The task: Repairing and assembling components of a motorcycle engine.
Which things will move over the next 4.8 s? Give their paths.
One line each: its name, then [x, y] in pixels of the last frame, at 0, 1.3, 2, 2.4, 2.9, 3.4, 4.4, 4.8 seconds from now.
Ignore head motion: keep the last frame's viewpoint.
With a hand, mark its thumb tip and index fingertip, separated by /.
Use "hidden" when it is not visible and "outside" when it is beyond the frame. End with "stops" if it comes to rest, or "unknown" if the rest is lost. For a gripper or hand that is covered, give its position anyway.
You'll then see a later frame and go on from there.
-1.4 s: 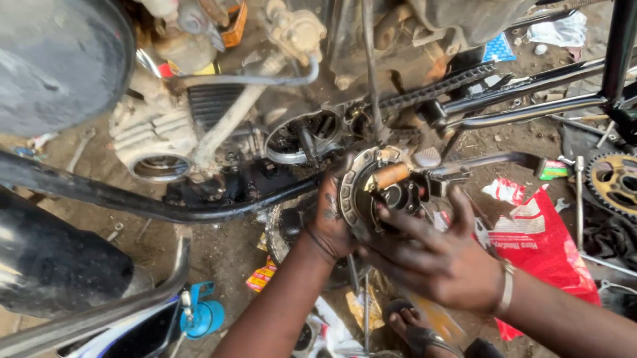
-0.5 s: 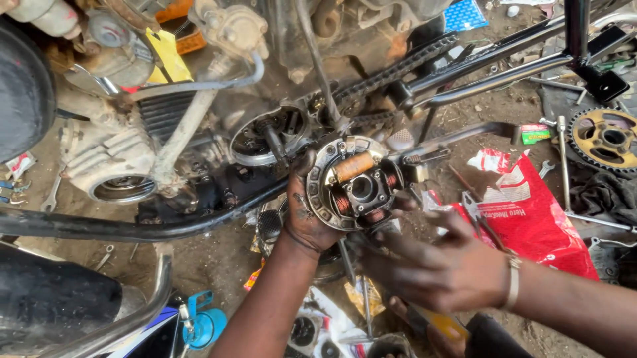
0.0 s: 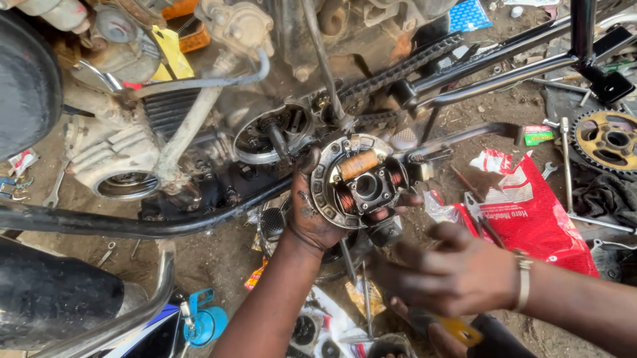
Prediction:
round stator plate with copper coils: [358, 183] [376, 182] [375, 182] [365, 177] [359, 176] [384, 175] [401, 177] [400, 179]
flat orange scraper blade: [448, 324] hidden [479, 265] [485, 275] [469, 286] [496, 251] [532, 273] [520, 274]
left hand: [309, 145]/[372, 140] [325, 149]/[388, 143] [323, 152]/[382, 141] [312, 153]/[367, 137] [310, 151]/[363, 136] [327, 161]/[389, 124] [335, 167]/[412, 128] [337, 165]/[407, 133]
right hand: [413, 284]/[378, 272] [456, 224]/[451, 202] [442, 223]/[434, 204] [427, 235]/[416, 221] [416, 242]/[406, 231] [468, 222]/[468, 211] [479, 236]/[477, 224] [468, 250]/[464, 238]

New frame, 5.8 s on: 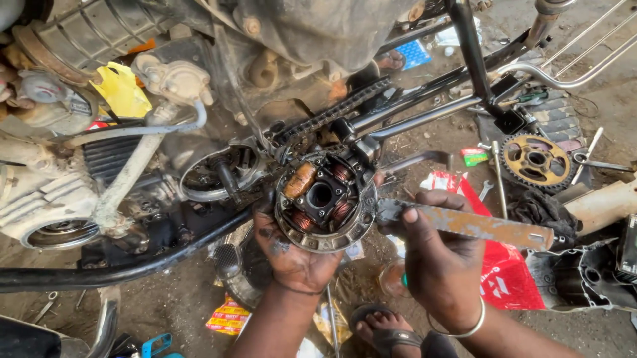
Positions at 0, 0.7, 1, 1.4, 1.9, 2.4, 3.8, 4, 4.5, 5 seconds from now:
round stator plate with copper coils: [323, 201] [332, 200] [336, 196] [339, 198] [337, 198] [341, 199] [341, 201] [339, 199] [338, 189] [333, 190]
flat orange scraper blade: [465, 224] [470, 235] [472, 249] [473, 261] [463, 262] [477, 249] [474, 216] [476, 228] [464, 273] [450, 327]
left hand: [265, 191]/[323, 155] [277, 184]/[341, 152] [280, 188]/[329, 162] [280, 188]/[332, 155] [279, 192]/[335, 153] [281, 185]/[328, 162] [283, 184]/[328, 162] [281, 184]/[326, 164] [274, 196]/[312, 171] [279, 205]/[309, 191]
right hand: [414, 216]/[423, 199] [417, 223]/[431, 208] [412, 234]/[423, 222] [415, 247]/[427, 234] [410, 243]/[421, 232] [415, 241]/[419, 232] [409, 231]/[409, 225] [418, 230]/[423, 219] [398, 286]/[389, 278] [389, 281]/[383, 258]

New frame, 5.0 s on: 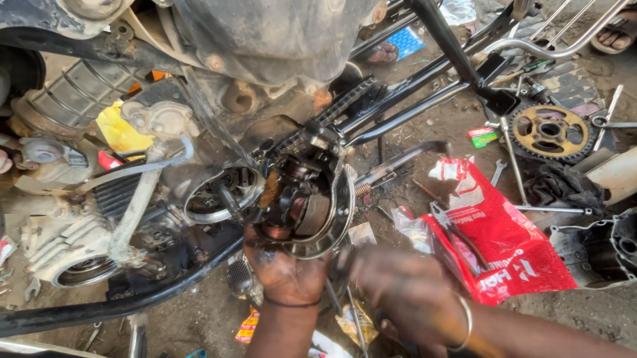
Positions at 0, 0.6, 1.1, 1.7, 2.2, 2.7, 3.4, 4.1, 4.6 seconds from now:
round stator plate with copper coils: [307, 202] [309, 201] [303, 204] [304, 202] [300, 205] [306, 211] [287, 204] [279, 207] [283, 211]
flat orange scraper blade: [438, 323] [415, 347] [426, 262] [421, 269] [423, 275] [417, 272] [408, 268] [392, 280] [380, 288]
left hand: [256, 227]/[282, 208] [255, 225]/[278, 205] [249, 227]/[272, 214] [246, 220]/[272, 205] [247, 228]/[269, 219] [248, 229]/[269, 230] [235, 217]/[265, 192] [234, 225]/[261, 208] [235, 224]/[260, 205]
right hand: [375, 284]/[363, 263] [362, 322]/[342, 309] [387, 255]/[377, 228] [387, 262]/[378, 238] [385, 267]/[376, 243] [386, 253]/[371, 240] [385, 255]/[375, 238] [349, 275]/[339, 265] [356, 268]/[344, 252]

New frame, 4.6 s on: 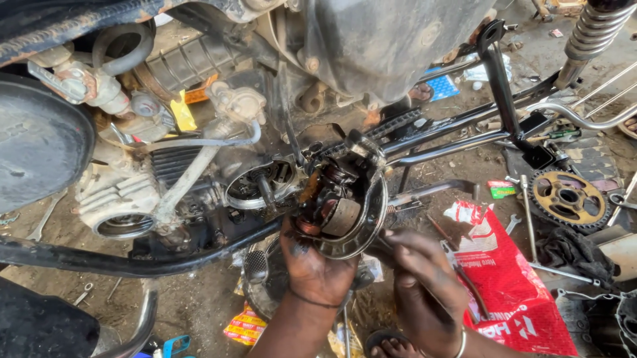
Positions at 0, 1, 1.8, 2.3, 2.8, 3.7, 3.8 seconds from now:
round stator plate with copper coils: [342, 206] [342, 207] [335, 197] [331, 194] [334, 195] [297, 211] [293, 219]
flat orange scraper blade: [430, 295] [421, 299] [404, 301] [413, 340] [490, 318] [377, 311] [386, 312]
left hand: [295, 206]/[324, 195] [294, 203]/[326, 189] [292, 201]/[328, 186] [291, 214]/[330, 196] [323, 215]/[358, 190] [241, 207]/[290, 194] [237, 215]/[290, 197]
right hand: [405, 273]/[405, 253] [393, 283]/[390, 266] [383, 277]/[378, 255] [359, 290]/[358, 272] [393, 267]/[400, 235] [326, 288]/[304, 265] [328, 286]/[304, 265]

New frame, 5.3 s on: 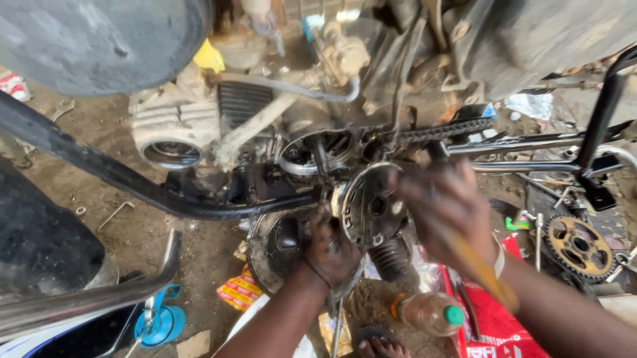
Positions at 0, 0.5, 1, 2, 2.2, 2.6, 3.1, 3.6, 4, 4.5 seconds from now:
round stator plate with copper coils: [372, 205] [371, 217] [374, 206] [371, 212] [366, 218] [369, 219] [366, 210] [366, 208] [369, 208] [378, 210]
flat orange scraper blade: [464, 253] [421, 249] [415, 300] [434, 335] [430, 287] [430, 273] [423, 304] [430, 291] [431, 284] [464, 286]
left hand: [372, 220]/[383, 204] [381, 234]/[390, 215] [365, 215]/[376, 197] [331, 224]/[365, 219] [340, 227]/[365, 216] [321, 219]/[366, 203] [322, 211]/[362, 200] [326, 213]/[360, 200] [324, 208]/[361, 197] [331, 208]/[372, 197]
right hand: [386, 224]/[370, 202] [399, 211]/[386, 189] [396, 238]/[387, 221] [385, 277]/[373, 263] [384, 240]/[380, 228] [389, 245]/[384, 221] [379, 264]/[372, 250] [378, 262]/[370, 247] [394, 257]/[389, 244] [407, 242]/[409, 229]

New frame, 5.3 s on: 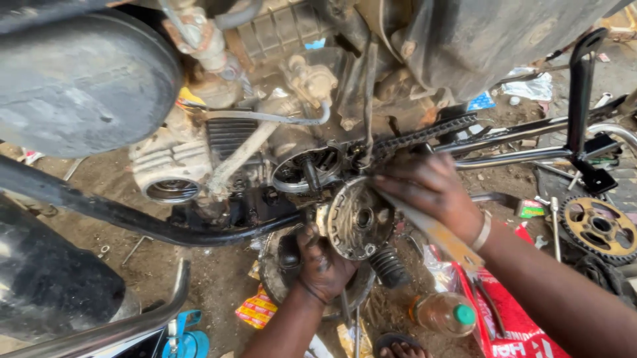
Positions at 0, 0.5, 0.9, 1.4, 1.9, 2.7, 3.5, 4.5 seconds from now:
flat orange scraper blade: [433, 229] [450, 235] [440, 219] [452, 219] [445, 212] [481, 249] [437, 145] [431, 152]
left hand: [309, 221]/[356, 198] [329, 226]/[355, 202] [313, 217]/[360, 195] [310, 219]/[359, 195] [311, 219]/[360, 196] [297, 217]/[346, 200] [296, 219]/[347, 199] [291, 217]/[347, 197]
right hand: [383, 206]/[374, 187] [407, 220]/[393, 198] [402, 196]/[387, 179] [403, 193]/[389, 179] [406, 199]/[387, 187] [424, 223]/[407, 221] [402, 191]/[405, 193] [400, 204]/[402, 204]

